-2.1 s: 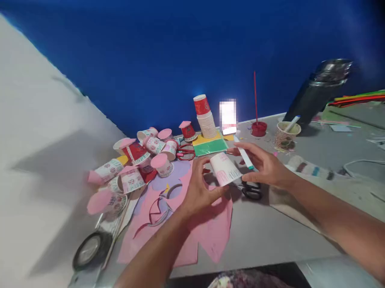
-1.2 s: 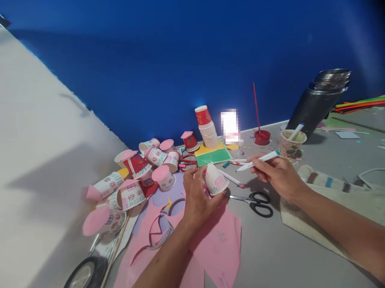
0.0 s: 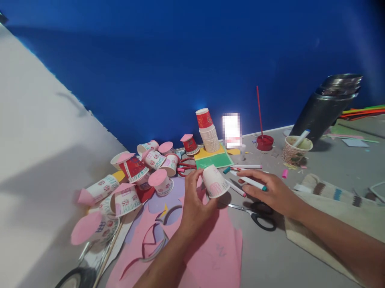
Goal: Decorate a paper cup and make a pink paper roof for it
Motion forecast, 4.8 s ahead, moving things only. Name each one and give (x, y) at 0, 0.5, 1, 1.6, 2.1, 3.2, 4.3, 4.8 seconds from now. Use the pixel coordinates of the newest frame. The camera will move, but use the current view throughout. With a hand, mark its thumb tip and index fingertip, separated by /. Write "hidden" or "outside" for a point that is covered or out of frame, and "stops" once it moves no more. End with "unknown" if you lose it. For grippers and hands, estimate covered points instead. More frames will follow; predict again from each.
white decorated paper cup: (215, 182) (209, 178) (208, 178) (205, 176) (205, 176) (216, 181) stops
white marker with teal end: (250, 182) (243, 180) (247, 182) stops
left hand: (216, 194)/(204, 171) (211, 190)/(198, 170) (209, 190)/(197, 170) (207, 187)/(194, 168) (208, 187)/(195, 168) (217, 197)/(204, 171) (215, 191)/(206, 170) (216, 193)/(208, 172)
right hand: (241, 185)/(235, 175) (248, 193)/(240, 185) (248, 180)/(244, 183) (254, 170)/(251, 173) (258, 169)/(254, 173) (254, 176)/(255, 181) (253, 175)/(252, 180) (266, 110)/(270, 108)

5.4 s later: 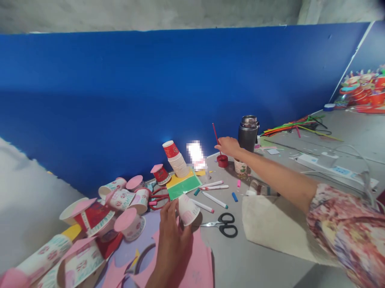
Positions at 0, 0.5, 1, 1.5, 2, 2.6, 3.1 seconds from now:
long red paintbrush: (217, 140) (215, 139) (222, 137) (229, 135) (235, 136) (222, 173) (205, 184)

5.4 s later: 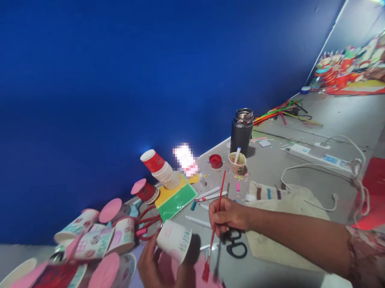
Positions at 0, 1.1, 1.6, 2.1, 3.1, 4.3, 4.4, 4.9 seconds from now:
white decorated paper cup: (175, 241) (185, 248) (187, 249) (187, 248) stops
long red paintbrush: (215, 224) (232, 199) (234, 205) (233, 205) (234, 204) (236, 200) stops
left hand: (175, 253)/(153, 237) (194, 265)/(176, 236) (196, 265)/(179, 234) (197, 265)/(180, 234) (197, 266)/(180, 236) stops
right hand: (213, 221)/(213, 227) (215, 215)/(214, 217) (214, 222)/(213, 224) (214, 222)/(213, 224) (213, 220)/(213, 224) (213, 218)/(213, 222) (213, 217)/(213, 221) (215, 213)/(214, 216)

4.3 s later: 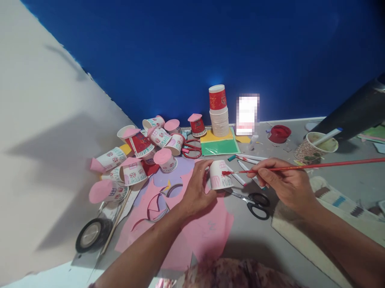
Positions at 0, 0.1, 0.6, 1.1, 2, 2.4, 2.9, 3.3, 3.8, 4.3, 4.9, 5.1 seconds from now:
long red paintbrush: (302, 167) (303, 166) (302, 165) (298, 177) (299, 178) (299, 177) (302, 173) (305, 174) (305, 176) (307, 174) stops
left hand: (217, 189)/(217, 163) (216, 189)/(217, 162) (217, 188)/(216, 162) (218, 189)/(217, 163) (219, 189)/(217, 162) (220, 188)/(215, 162) (222, 187)/(213, 160) (227, 189)/(212, 160) (226, 190)/(215, 162) (228, 189)/(214, 162) stops
right hand: (257, 168)/(253, 172) (259, 167)/(254, 171) (262, 166)/(258, 168) (258, 173)/(255, 176) (260, 174)/(255, 177) (261, 173)/(257, 177) (264, 171)/(260, 173) (265, 171)/(260, 174) (263, 172)/(258, 175) (265, 171)/(260, 173) (264, 173)/(260, 176) (266, 171)/(261, 173)

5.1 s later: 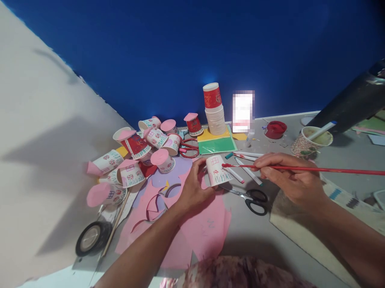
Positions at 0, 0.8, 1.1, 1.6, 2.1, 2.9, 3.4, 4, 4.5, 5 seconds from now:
long red paintbrush: (302, 169) (303, 167) (311, 167) (304, 168) (304, 167) (303, 169) (297, 169) (301, 171) (306, 172) (311, 169)

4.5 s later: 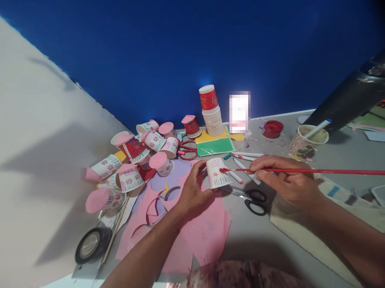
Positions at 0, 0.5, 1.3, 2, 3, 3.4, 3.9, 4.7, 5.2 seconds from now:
white decorated paper cup: (218, 173) (218, 174) (229, 181) (212, 171) (219, 178) stops
long red paintbrush: (302, 171) (306, 168) (269, 199) (295, 170) (291, 169) (292, 168) (292, 166) (294, 164) (293, 168)
left hand: (222, 189)/(212, 162) (223, 188)/(212, 162) (233, 209)/(220, 163) (211, 187)/(205, 159) (215, 195)/(214, 165) stops
right hand: (258, 169)/(254, 173) (259, 168)/(255, 172) (237, 203)/(231, 162) (274, 167)/(261, 170) (258, 171)/(256, 174) (259, 171)/(256, 175) (261, 169)/(259, 172) (260, 167)/(257, 171) (261, 171)/(257, 175)

